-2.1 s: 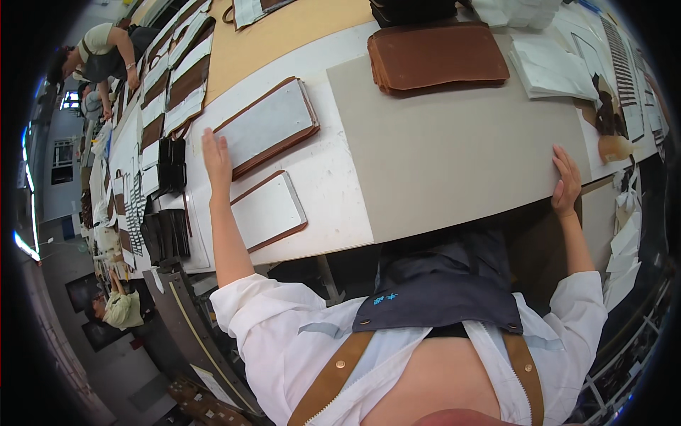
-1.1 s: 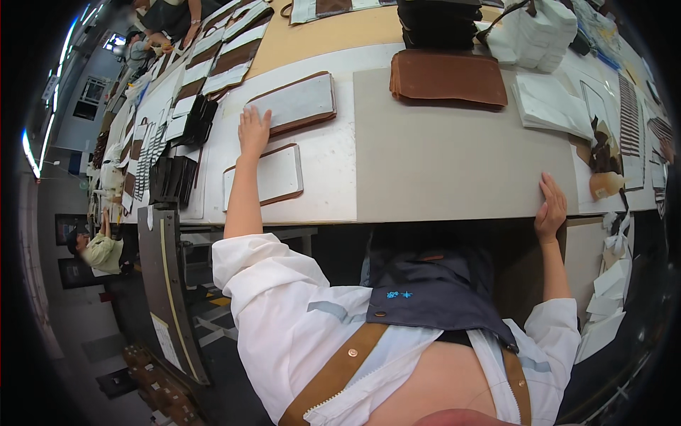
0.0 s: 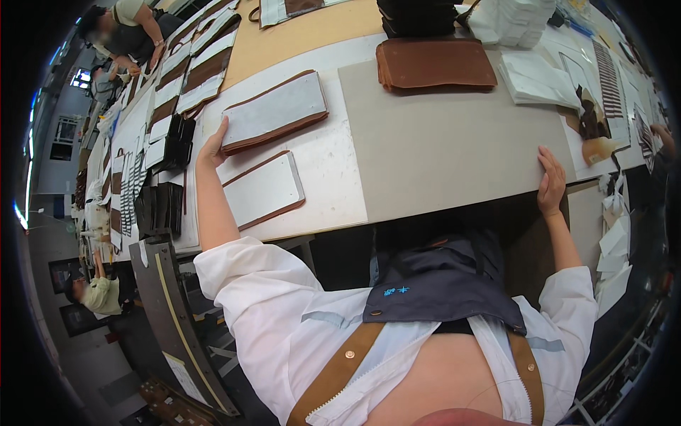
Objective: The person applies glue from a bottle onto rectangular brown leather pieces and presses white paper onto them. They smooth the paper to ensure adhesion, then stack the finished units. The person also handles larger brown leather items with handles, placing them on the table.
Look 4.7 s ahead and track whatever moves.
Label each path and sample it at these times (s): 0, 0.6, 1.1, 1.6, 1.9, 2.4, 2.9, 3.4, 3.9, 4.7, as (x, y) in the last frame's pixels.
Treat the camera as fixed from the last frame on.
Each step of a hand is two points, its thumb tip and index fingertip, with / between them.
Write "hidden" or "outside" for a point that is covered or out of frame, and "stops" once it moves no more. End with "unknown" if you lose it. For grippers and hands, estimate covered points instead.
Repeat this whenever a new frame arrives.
stack of white-backed brown leather rectangles: (275, 112) (269, 95) (332, 67) (428, 141) (434, 164) (449, 184) (431, 195) (414, 193) (402, 195) (410, 173)
left hand: (228, 114)/(234, 126) (234, 88)/(224, 84) (233, 38)/(230, 9) (347, 155)/(339, 130) (378, 176)/(364, 144) (373, 181)/(366, 172) (356, 190)/(354, 185) (336, 192)/(333, 189) (327, 196)/(324, 193) (348, 166)/(347, 162)
right hand: (548, 173)/(542, 155) (506, 149)/(504, 134) (387, 146)/(384, 105) (477, 166)/(476, 130) (478, 179)/(480, 144) (501, 187)/(495, 173) (500, 189)/(495, 183) (489, 187)/(481, 180) (479, 185)/(469, 178) (462, 159)/(459, 151)

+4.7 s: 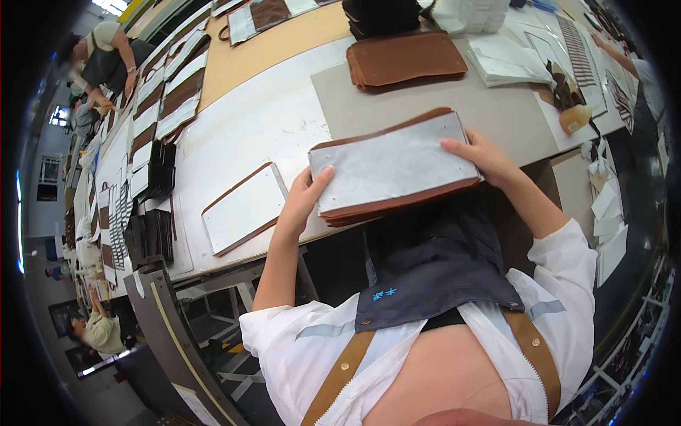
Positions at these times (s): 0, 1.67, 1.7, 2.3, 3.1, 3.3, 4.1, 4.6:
stack of white-backed brown leather rectangles: (394, 167) (332, 158) (333, 160) (305, 170) (260, 115) stops
large brown leather bag panel with handles: (186, 83) (186, 83) (186, 83) (186, 83) (186, 83) (186, 83) (109, 44) (69, 114)
left hand: (331, 170)/(330, 167) (285, 136)/(305, 101) (287, 139)/(306, 103) (262, 166)/(271, 123) (202, 146)/(202, 144) (193, 141)/(180, 135) unknown
right hand: (443, 146)/(438, 140) (402, 185)/(370, 181) (404, 188)/(375, 183) (396, 191)/(374, 181) (325, 102)/(327, 85) (327, 108)/(328, 93) (302, 121)/(304, 97) (234, 86)/(228, 97)

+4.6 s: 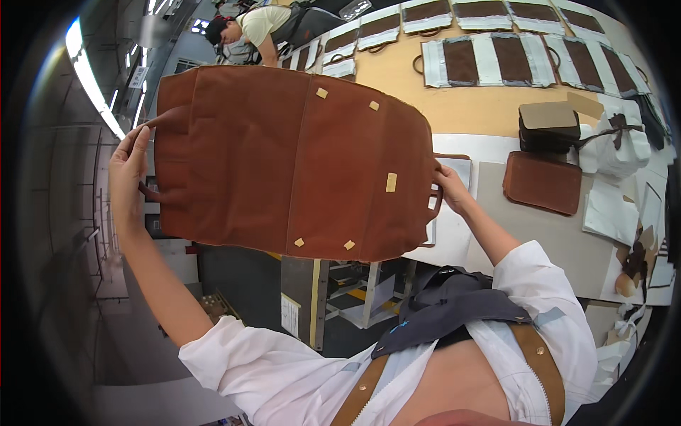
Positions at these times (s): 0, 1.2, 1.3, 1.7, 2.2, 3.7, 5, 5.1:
large brown leather bag panel with handles: (309, 163) (359, 70) (375, 92) (383, 99) stops
large brown leather bag panel with handles: (485, 59) (485, 59) (485, 59) (485, 59) (492, 65) (356, 40) (343, 98) (347, 96)
left hand: (146, 129)/(149, 128) (349, 113)/(351, 103) (371, 141)/(372, 130) (393, 154)/(391, 141) (426, 89)/(421, 88) outside (195, 71)/(199, 71) (198, 66)/(202, 67)
right hand: (429, 168)/(422, 170) (499, 179)/(502, 172) (496, 181)/(498, 170) (486, 182)/(493, 165) (480, 185)/(490, 168) (485, 117)/(481, 110) (506, 126)/(503, 139) (507, 127)/(503, 139)

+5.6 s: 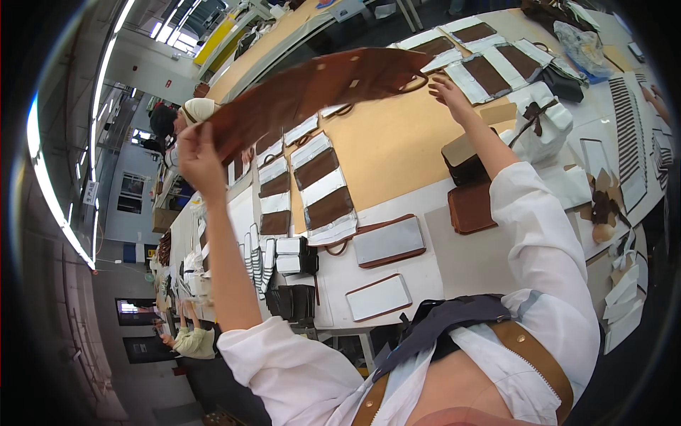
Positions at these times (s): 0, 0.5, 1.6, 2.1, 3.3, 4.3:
large brown leather bag panel with handles: (314, 87) (402, 155) (395, 148) (395, 142) stops
left hand: (208, 128)/(207, 127) (363, 199)/(363, 198) (347, 179)/(339, 170) (399, 256)/(393, 243) (425, 345)/(425, 340) (390, 346)/(391, 342)
right hand: (433, 85)/(429, 83) (505, 176)/(499, 175) (471, 256)/(475, 241) (473, 256)/(475, 240) (478, 245)/(479, 226) (477, 252)/(486, 235)

